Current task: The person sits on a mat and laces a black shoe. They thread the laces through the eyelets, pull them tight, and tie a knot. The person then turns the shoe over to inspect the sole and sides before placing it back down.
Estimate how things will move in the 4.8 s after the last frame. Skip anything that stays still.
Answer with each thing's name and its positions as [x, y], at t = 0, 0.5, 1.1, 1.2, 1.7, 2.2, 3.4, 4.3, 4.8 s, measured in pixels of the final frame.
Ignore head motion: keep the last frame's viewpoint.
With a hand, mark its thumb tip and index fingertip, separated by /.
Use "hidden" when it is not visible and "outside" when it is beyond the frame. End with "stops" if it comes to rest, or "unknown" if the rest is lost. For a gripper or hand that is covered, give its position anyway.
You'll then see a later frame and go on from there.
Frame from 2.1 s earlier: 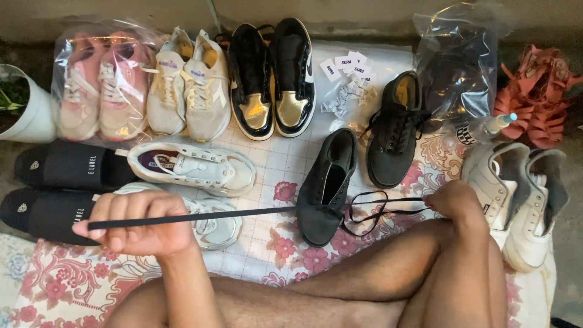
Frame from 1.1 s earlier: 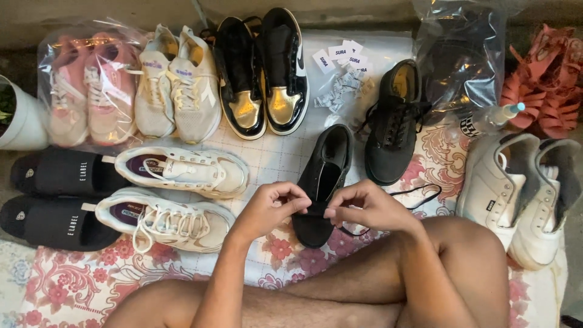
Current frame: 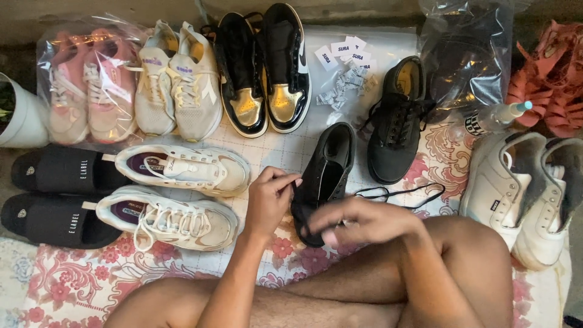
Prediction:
black shoelace: [364, 199] [364, 208] [367, 205] [368, 205] [366, 205] [367, 206] [366, 205] [357, 215] [355, 213]
left hand: [297, 183]/[300, 178] [304, 185]/[305, 179] [302, 199]/[303, 195] [301, 201]/[306, 197] [300, 209]/[305, 205] [302, 212]/[306, 205] [314, 198]/[304, 199] [316, 196]/[309, 196] [314, 197]/[309, 196]
right hand: [329, 235]/[309, 236] [322, 199]/[315, 195] [317, 194]/[323, 189] [318, 195]/[321, 191] [320, 197]/[318, 208] [319, 196]/[317, 209] [325, 202]/[321, 192] [347, 180]/[345, 176] [352, 162]/[351, 158]

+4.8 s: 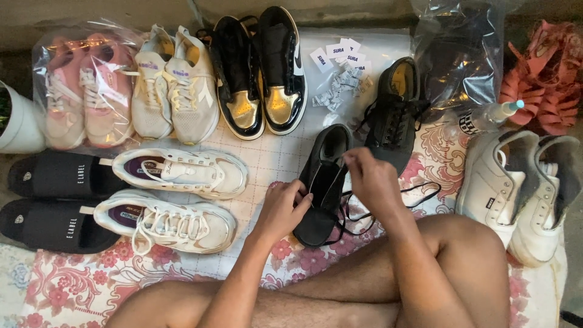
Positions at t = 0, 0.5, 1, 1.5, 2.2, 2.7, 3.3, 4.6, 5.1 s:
black shoelace: [353, 211] [357, 216] [364, 199] [356, 214] [360, 208] [363, 213] [364, 210] [355, 219] [355, 220]
left hand: [312, 195]/[307, 195] [307, 209]/[307, 191] [303, 233]/[300, 207] [288, 188]/[281, 172] [316, 197]/[332, 167] [318, 199]/[319, 181] [314, 205]/[315, 184] [321, 197]/[318, 190] [320, 193]/[316, 188]
right hand: [349, 160]/[349, 156] [341, 210]/[349, 209] [333, 225]/[342, 223] [339, 213]/[336, 213] [323, 254]/[314, 250] [324, 189]/[323, 184] [324, 192]/[329, 196] [336, 161]/[343, 164] [345, 183]/[347, 182]

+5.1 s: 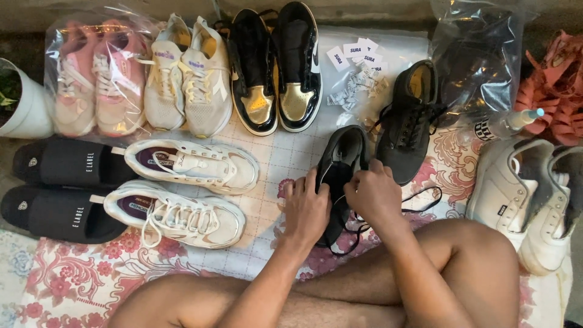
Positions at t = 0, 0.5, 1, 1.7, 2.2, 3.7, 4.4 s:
left hand: [328, 194]/[325, 189] [330, 194]/[326, 190] [338, 188]/[333, 190] [331, 175]/[337, 168] [328, 177]/[328, 173] [316, 170]/[318, 171] [320, 171]/[323, 163]
right hand: [354, 185]/[356, 185] [339, 193]/[348, 192] [343, 176]/[341, 177] [346, 160]/[343, 168] [334, 171]/[328, 169] [324, 183]/[319, 177] [330, 176]/[326, 175]

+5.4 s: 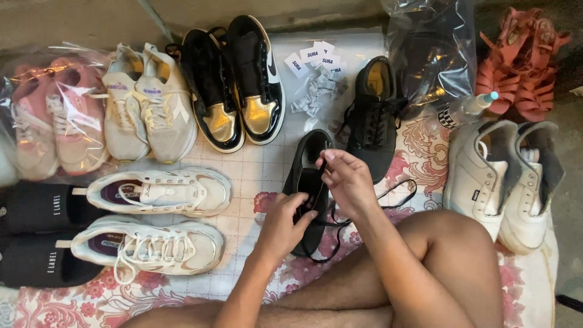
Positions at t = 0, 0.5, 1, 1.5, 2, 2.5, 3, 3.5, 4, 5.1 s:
black canvas sneaker: [310, 192] [310, 191] [311, 192] [310, 192] [311, 192] [311, 191] [309, 192] [307, 193] [295, 199] [272, 187]
left hand: [312, 213]/[310, 202] [314, 213]/[311, 196] [317, 216]/[312, 206] [316, 206]/[312, 205] [315, 202]/[311, 205] [311, 201]/[309, 200] [291, 211]/[286, 204] [308, 205]/[287, 191] [297, 194]/[280, 182] [270, 192]/[252, 177]
right hand: [328, 156]/[324, 153] [349, 146]/[344, 140] [355, 146]/[349, 139] [359, 145]/[351, 139] [353, 145]/[345, 141] [341, 147]/[337, 139] [329, 194]/[339, 194] [318, 199]/[331, 192] [319, 188]/[312, 191] [309, 200]/[309, 188]

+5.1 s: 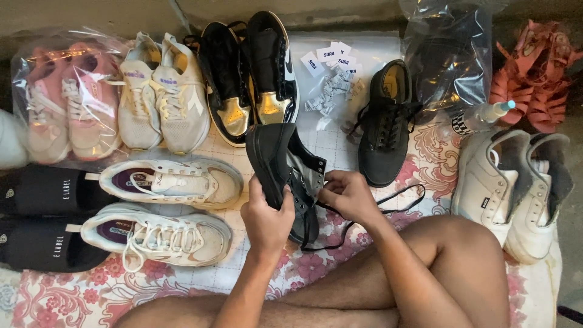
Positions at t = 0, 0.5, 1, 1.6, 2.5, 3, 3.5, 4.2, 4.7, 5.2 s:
black canvas sneaker: [287, 182] [286, 182] [298, 185] [303, 188] [312, 182] [325, 178] [324, 179] [322, 176] [321, 179] [312, 178]
left hand: [286, 186]/[269, 171] [285, 185]/[266, 168] [303, 188]/[279, 159] [284, 204]/[275, 156] [292, 194]/[288, 172] [317, 195]/[303, 165] [314, 197]/[302, 167] [318, 202]/[299, 168] [304, 191]/[299, 176] [298, 192]/[295, 181]
right hand: [322, 197]/[321, 186] [320, 196]/[318, 190] [312, 218]/[311, 182] [310, 208]/[315, 180] [314, 188]/[327, 168] [320, 177]/[334, 161] [324, 175]/[329, 163] [322, 174]/[333, 159] [319, 174]/[333, 165] [314, 182]/[330, 162]

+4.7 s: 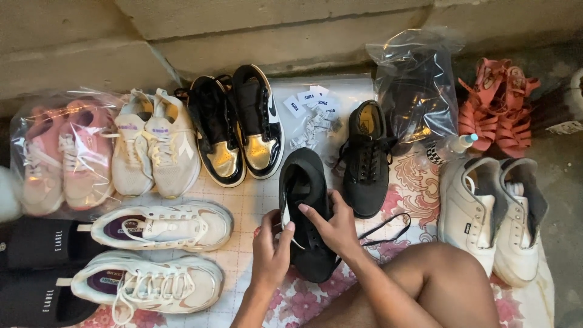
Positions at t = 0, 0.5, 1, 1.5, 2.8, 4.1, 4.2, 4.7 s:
left hand: [290, 227]/[285, 212] [286, 229]/[282, 218] [280, 235]/[283, 212] [283, 232]/[285, 217] [288, 226]/[276, 218] [297, 231]/[291, 227] [300, 234]/[291, 228] [297, 240]/[287, 228]
right hand: [305, 209]/[318, 200] [300, 218]/[314, 198] [300, 216]/[314, 194] [303, 213]/[317, 198] [323, 210]/[313, 208] [316, 202]/[308, 190] [308, 213]/[312, 191] [317, 199]/[311, 201]

